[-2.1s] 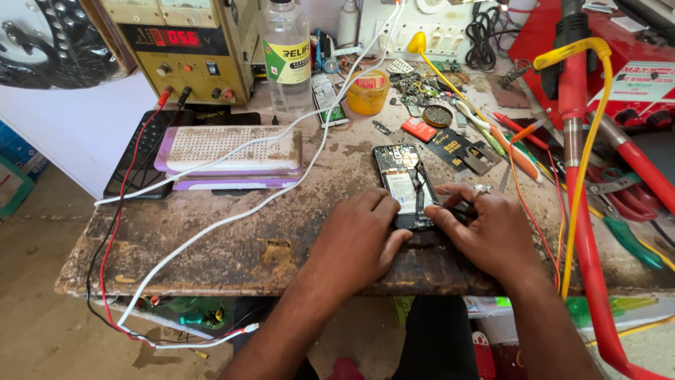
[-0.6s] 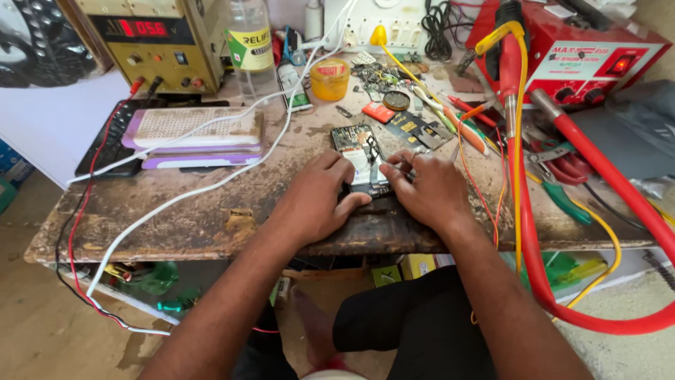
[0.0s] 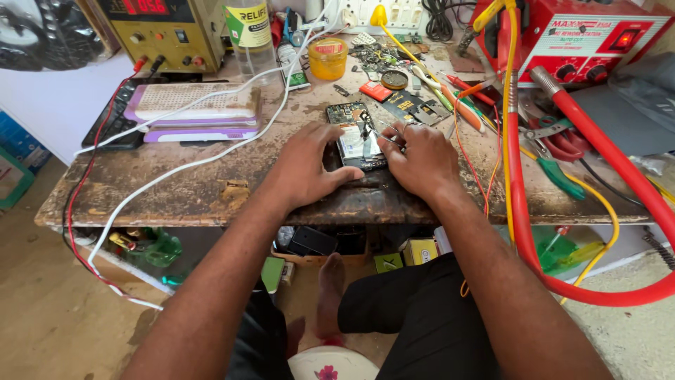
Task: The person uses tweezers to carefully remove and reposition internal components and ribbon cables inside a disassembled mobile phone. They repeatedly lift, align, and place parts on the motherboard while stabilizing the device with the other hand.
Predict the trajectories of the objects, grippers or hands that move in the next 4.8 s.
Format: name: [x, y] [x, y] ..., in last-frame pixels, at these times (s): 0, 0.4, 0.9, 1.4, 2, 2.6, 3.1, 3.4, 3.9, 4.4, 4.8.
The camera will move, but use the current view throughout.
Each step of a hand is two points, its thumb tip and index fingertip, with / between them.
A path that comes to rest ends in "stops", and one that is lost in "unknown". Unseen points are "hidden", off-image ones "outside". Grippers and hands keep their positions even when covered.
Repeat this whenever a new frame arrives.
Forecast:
left hand: [363, 175]/[341, 130] [358, 177]/[334, 156] [358, 174]/[337, 154] [358, 180]/[330, 164] [353, 182]/[335, 146] [354, 180]/[334, 151] [351, 180]/[333, 142] [353, 179]/[336, 148] [351, 180]/[334, 145] [351, 179]/[327, 129] [352, 179]/[328, 134]
right hand: [383, 142]/[388, 138] [379, 144]/[386, 138] [377, 144]/[387, 139] [392, 155]/[399, 129] [368, 160]/[358, 149] [362, 160]/[355, 150] [365, 165]/[357, 154] [364, 164]/[355, 154] stops

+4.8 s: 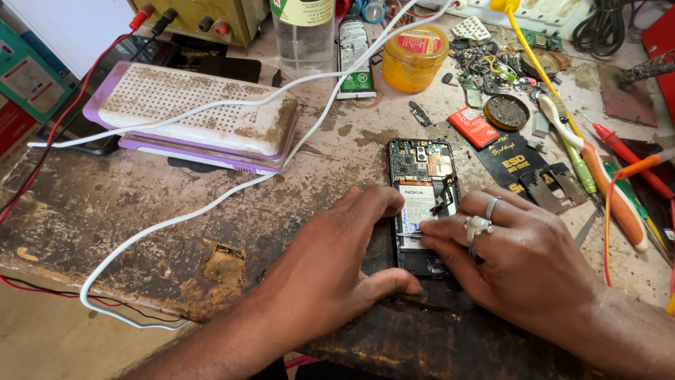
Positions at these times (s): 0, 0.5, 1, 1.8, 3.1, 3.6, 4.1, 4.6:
black metal tweezers: [424, 234] [428, 231] [427, 233] [426, 235] [430, 235] [478, 246] stops

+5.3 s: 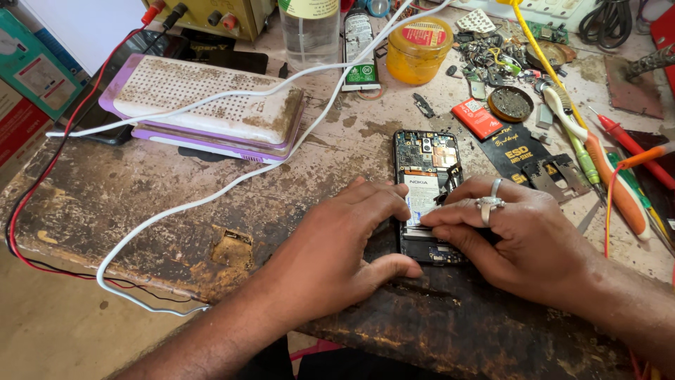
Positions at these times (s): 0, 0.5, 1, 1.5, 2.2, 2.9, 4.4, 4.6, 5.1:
black metal tweezers: [484, 233] [480, 238] [481, 238] [482, 239] [482, 249] [495, 246] [503, 218] [533, 180] [527, 156]
left hand: [418, 275]/[403, 212] [419, 276]/[403, 217] [419, 273]/[402, 217] [415, 274]/[403, 225] [414, 273]/[402, 227] [415, 277]/[405, 206] [371, 209]/[372, 185] [379, 220]/[372, 205] [453, 273]/[456, 213]
right hand: [444, 234]/[430, 223] [439, 238]/[424, 225] [443, 243]/[421, 231] [443, 241]/[429, 227] [435, 248]/[421, 234] [446, 248]/[435, 238] [471, 228]/[462, 210] [505, 191]/[492, 171] [534, 153]/[519, 155]

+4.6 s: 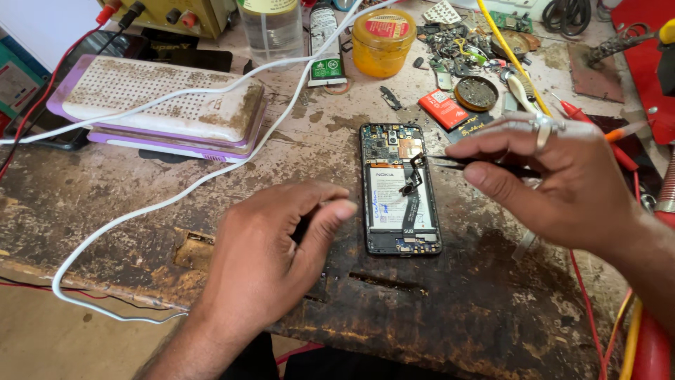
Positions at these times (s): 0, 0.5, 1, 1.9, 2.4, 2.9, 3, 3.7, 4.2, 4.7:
opened black smartphone: [399, 189] [399, 189] [399, 189] [399, 189] [399, 189] [404, 190] [396, 186] [391, 183] [386, 175] [388, 194]
black metal tweezers: [496, 167] [492, 143] [496, 152] [539, 72] [539, 94] [576, 140] [562, 150] [542, 154] [538, 112] [541, 192]
left hand: [345, 214]/[339, 199] [419, 263]/[421, 203] [400, 205]/[382, 174] [423, 218]/[425, 130] [431, 204]/[430, 117] [414, 270]/[391, 124] [411, 257]/[383, 119] [414, 247]/[384, 104] [408, 194]/[417, 111] [410, 230]/[405, 206]
right hand: [469, 179]/[458, 160] [498, 141]/[484, 143] [512, 150]/[502, 118] [537, 107]/[524, 123] [497, 156]/[526, 130] [492, 167]/[510, 159] [491, 167]/[494, 159] [481, 192]/[460, 195] [489, 173]/[481, 151] [470, 232]/[484, 216]

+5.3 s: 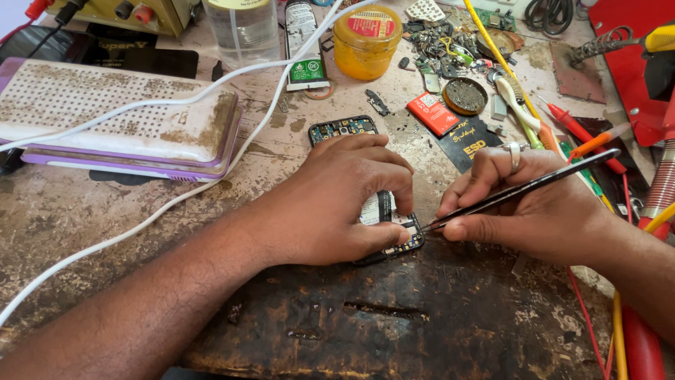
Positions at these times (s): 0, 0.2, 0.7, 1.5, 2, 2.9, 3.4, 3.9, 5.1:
opened black smartphone: [380, 206] [379, 207] [379, 207] [380, 192] [386, 207] [391, 204] [394, 206] [393, 210] [389, 222]
black metal tweezers: [525, 189] [526, 190] [528, 192] [530, 234] [539, 198] [521, 215] [508, 210] [506, 210] [537, 130]
left hand: [405, 242]/[395, 219] [405, 244]/[393, 221] [408, 243]/[397, 220] [400, 241]/[369, 123] [424, 263]/[413, 136] [414, 228]/[396, 147] [423, 233]/[390, 131] [415, 237]/[390, 159] [327, 148]/[344, 99]
right hand: [458, 232]/[472, 216] [454, 233]/[467, 217] [455, 231]/[469, 218] [440, 230]/[463, 220] [453, 210]/[467, 192] [437, 215]/[450, 190] [431, 207]/[450, 187] [436, 207]/[447, 184] [484, 153]/[478, 140]

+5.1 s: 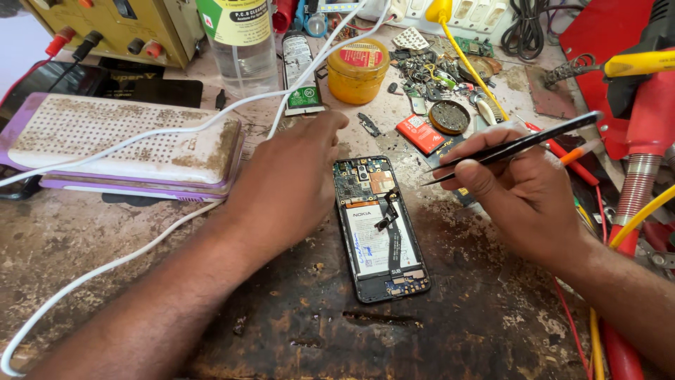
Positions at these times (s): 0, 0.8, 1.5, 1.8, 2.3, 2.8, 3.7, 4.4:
black metal tweezers: [513, 147] [504, 156] [498, 161] [498, 163] [508, 162] [500, 165] [497, 160] [470, 162]
left hand: [323, 166]/[338, 121] [325, 155]/[334, 134] [401, 233]/[383, 165] [388, 292]/[406, 198] [397, 203]/[392, 185] [369, 183]/[383, 179] [383, 205]/[390, 192] [376, 204]/[391, 179]
right hand: [466, 168]/[462, 156] [457, 182]/[455, 168] [456, 186]/[451, 173] [456, 186]/[448, 176] [457, 185]/[456, 163] [446, 191]/[446, 168] [455, 184]/[445, 179] [452, 194]/[437, 189]

